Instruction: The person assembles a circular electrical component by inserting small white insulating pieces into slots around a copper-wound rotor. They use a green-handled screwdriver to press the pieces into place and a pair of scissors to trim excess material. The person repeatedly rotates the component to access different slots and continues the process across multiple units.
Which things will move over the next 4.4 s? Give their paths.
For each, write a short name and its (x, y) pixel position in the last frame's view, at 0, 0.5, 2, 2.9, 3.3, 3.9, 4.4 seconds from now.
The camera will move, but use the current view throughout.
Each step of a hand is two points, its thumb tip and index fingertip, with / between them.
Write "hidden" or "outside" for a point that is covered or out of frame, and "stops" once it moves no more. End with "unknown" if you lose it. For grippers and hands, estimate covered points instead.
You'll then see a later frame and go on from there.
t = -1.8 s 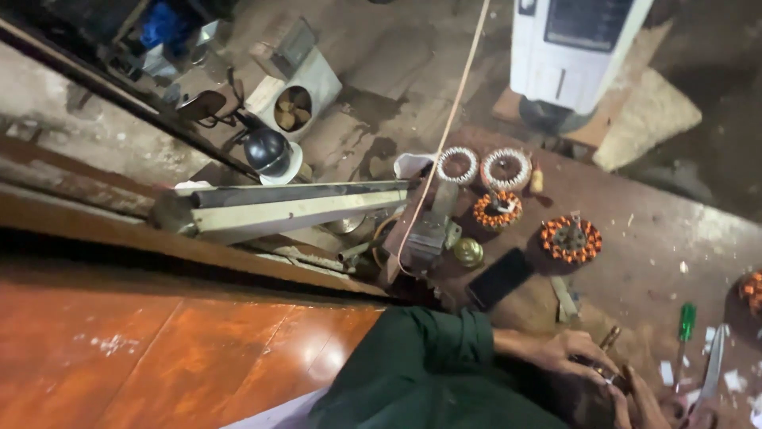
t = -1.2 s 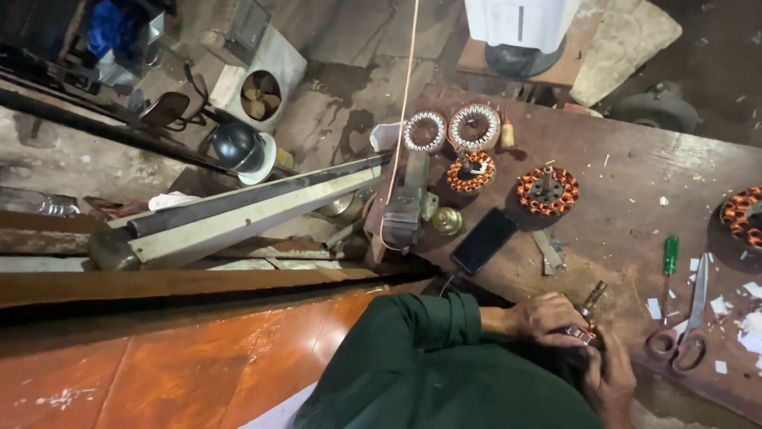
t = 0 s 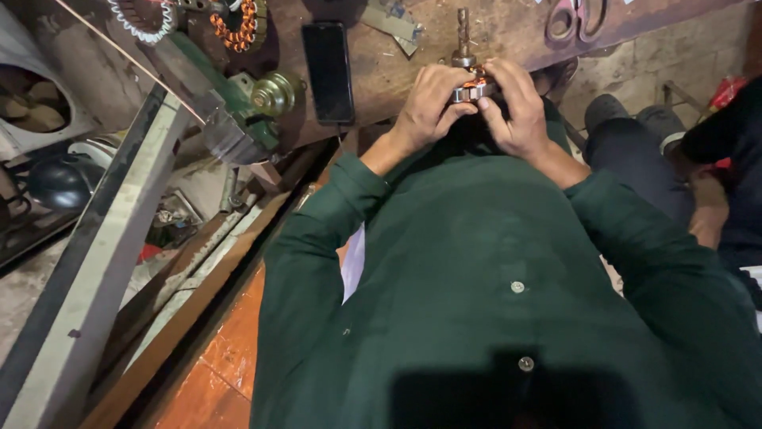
copper-wound rotor with shaft: (474, 91) (534, 153) outside (527, 49) (507, 47) (508, 37) (502, 41)
green-handled screwdriver: outside outside outside outside outside outside (589, 37)
left hand: (474, 110)/(468, 74) (527, 192)/(519, 141) (524, 5)/outside (506, 66)/(519, 24) (503, 61)/(506, 27) (503, 47)/(515, 8) (507, 48)/(514, 12)
right hand: (485, 101)/(492, 68) (543, 177)/(580, 126) outside outside outside (544, 20)/(563, 3) (544, 44)/(556, 37)

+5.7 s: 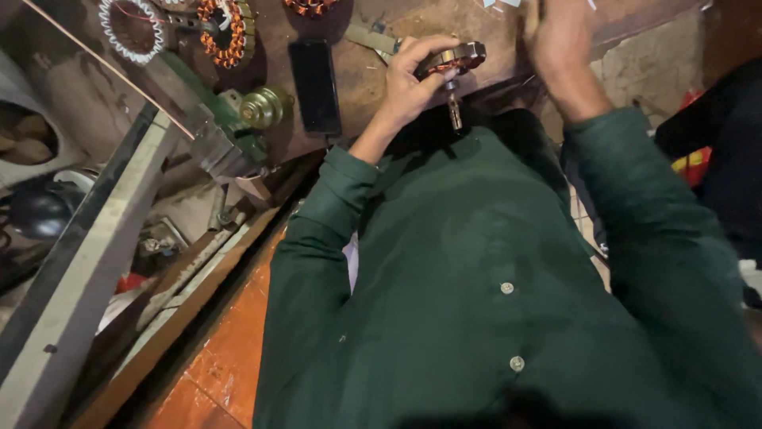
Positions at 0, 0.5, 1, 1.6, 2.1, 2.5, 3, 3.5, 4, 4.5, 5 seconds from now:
copper-wound rotor with shaft: (451, 61) (455, 52) (455, 52) (455, 53) (459, 51) (466, 55) (459, 81) (458, 78) (499, 61) outside (472, 69)
small white insulating piece: hidden (478, 52) (468, 56) (468, 49) (468, 49) (472, 57) (466, 87) (465, 83) hidden hidden hidden
left hand: (452, 72)/(454, 43) (455, 66)/(458, 34) (460, 64)/(463, 36) (465, 59)/(458, 41) (461, 62)/(465, 33) (464, 71)/(467, 38) (461, 97)/(451, 70) (463, 94)/(451, 69) (491, 66)/(495, 15) outside (483, 79)/(459, 15)
right hand: (533, 6)/(540, 0) (496, 56)/(491, 50) (489, 59)/(482, 55) (486, 54)/(479, 51) (492, 69)/(474, 52) (481, 62)/(492, 25) (470, 90)/(472, 57) (473, 87)/(472, 58) (522, 66)/(527, 26) outside (558, 23)/(556, 3)

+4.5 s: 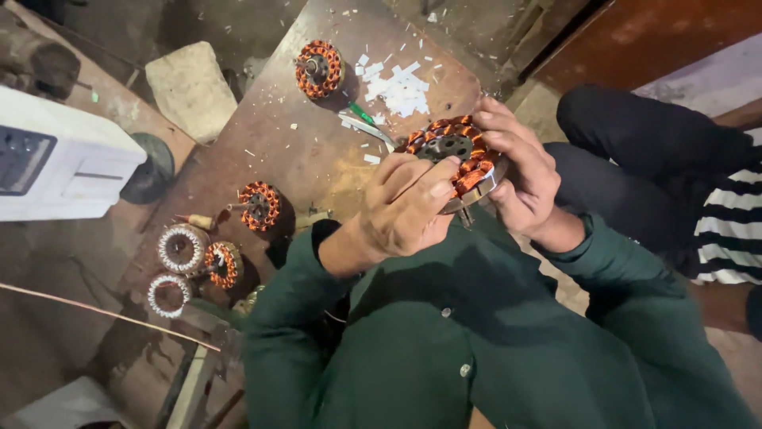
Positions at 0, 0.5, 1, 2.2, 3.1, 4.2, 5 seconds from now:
copper-wound rotor with shaft: (452, 158) (358, 195) (355, 191) (358, 187) (354, 190) (347, 191) (329, 199)
green-handled screwdriver: (369, 122) (369, 122) (370, 121) (376, 139) (344, 145) (333, 162) (333, 162)
left hand: (460, 183)/(452, 174) (370, 197)/(334, 177) (366, 193)/(350, 183) (365, 189)/(355, 171) (362, 190)/(352, 179) (329, 171)/(331, 167) (373, 129)/(373, 121)
right hand: (494, 185)/(490, 131) (394, 149)/(391, 141) (376, 114)/(381, 118) (379, 163)/(380, 154) (380, 166)/(380, 161) (380, 81)/(384, 70) (391, 121)/(389, 118)

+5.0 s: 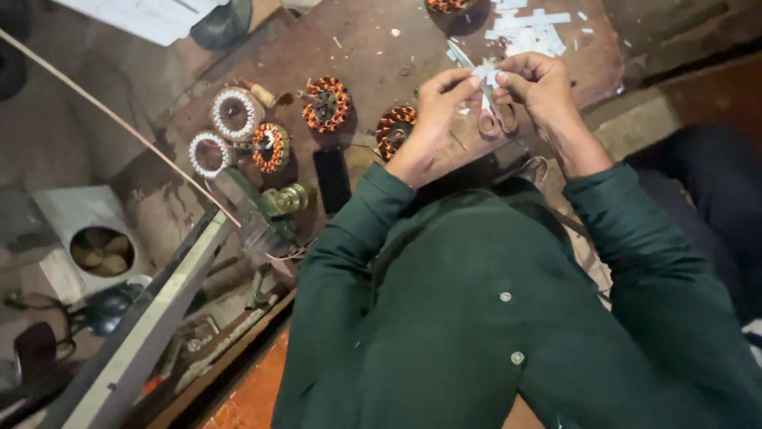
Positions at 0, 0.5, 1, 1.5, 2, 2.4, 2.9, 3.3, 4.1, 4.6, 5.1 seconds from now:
pink-handled scissors: (487, 100) (487, 100) (487, 100) (487, 100) (487, 100) (483, 89) (467, 138) (472, 140) (479, 97) stops
small white insulating piece: (486, 75) (489, 95) (489, 95) (469, 103) (464, 118) (460, 111) (453, 104) (457, 104) (457, 118) (457, 123) (427, 153)
left hand: (478, 77)/(481, 67) (485, 97)/(492, 91) (478, 99)/(485, 91) (467, 106)/(472, 97) (461, 122)/(465, 110) (454, 122)/(455, 105) (444, 108)/(448, 97) (449, 107)/(454, 97) (451, 122)/(453, 114) (450, 133)/(453, 119) (419, 162)/(420, 153)
right hand: (500, 76)/(499, 71) (499, 91)/(496, 79) (502, 86)/(501, 75) (476, 103)/(473, 101) (474, 114)/(469, 109) (489, 113)/(495, 92) (465, 176)/(468, 118) (469, 172)/(471, 113) (478, 122)/(475, 110) (464, 128)/(459, 121) (434, 160)/(434, 151)

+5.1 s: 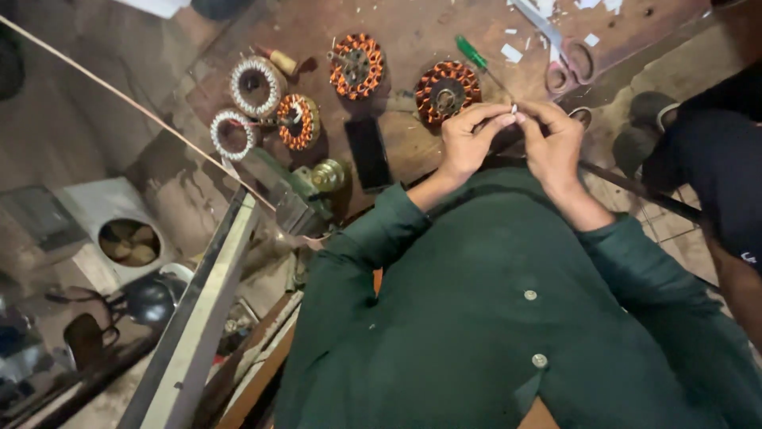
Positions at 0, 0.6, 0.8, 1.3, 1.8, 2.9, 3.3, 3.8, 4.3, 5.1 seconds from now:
copper-wound rotor with shaft: (446, 92) (453, 92) (460, 90) (487, 91) (481, 96) (490, 95) (487, 106) (484, 125) (489, 123) (477, 104)
small white insulating piece: (514, 108) (533, 55) (533, 53) (519, 84) (506, 92) (504, 84) (501, 98) (498, 115) (503, 107) hidden
left hand: (507, 119)/(507, 109) (455, 111)/(434, 92) (436, 80)/(419, 73) (494, 94)/(492, 65) (490, 100)/(495, 73) (501, 96)/(501, 75) (499, 106)/(498, 82) (496, 125)/(486, 102) (500, 121)/(495, 96) (485, 106)/(468, 88)
right hand: (521, 116)/(520, 105) (535, 54)/(534, 45) (548, 48)/(540, 43) (536, 87)/(531, 80) (521, 96)/(516, 92) (519, 102)/(508, 85) (511, 98)/(512, 70) (505, 118)/(503, 90) (512, 112)/(504, 81) (515, 83)/(523, 72)

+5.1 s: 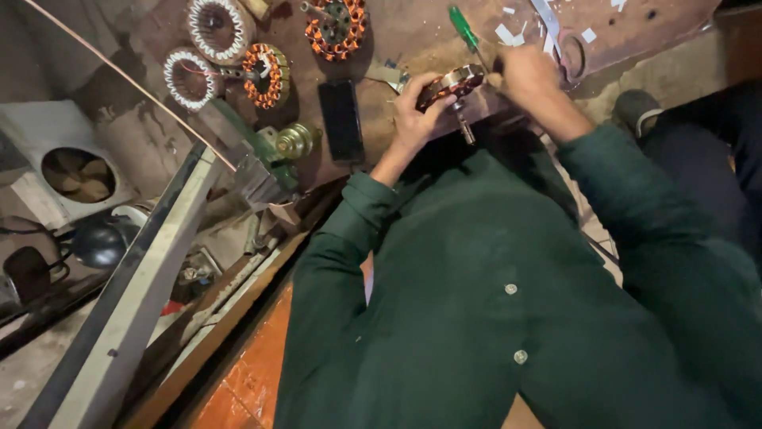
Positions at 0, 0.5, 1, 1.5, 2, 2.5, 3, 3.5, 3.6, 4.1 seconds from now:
green-handled screwdriver: (475, 48) (521, 33) (495, 77) (515, 46) (503, 50) (470, 60) stops
small white insulating piece: (517, 40) (517, 40) (517, 40) (518, 41) (518, 42) (519, 43) (457, 89) (456, 82) stops
left hand: (454, 96)/(439, 73) (456, 89)/(446, 65) (459, 86)/(457, 63) (453, 92)/(457, 64) (452, 89)/(453, 65) (449, 91)/(448, 65) (450, 93)/(449, 68) stops
right hand: (491, 73)/(500, 62) (476, 66)/(487, 53) (470, 78)/(473, 74) (476, 71)/(481, 65) (492, 64)/(496, 57) (520, 44)/(523, 36) (471, 94)/(465, 88) stops

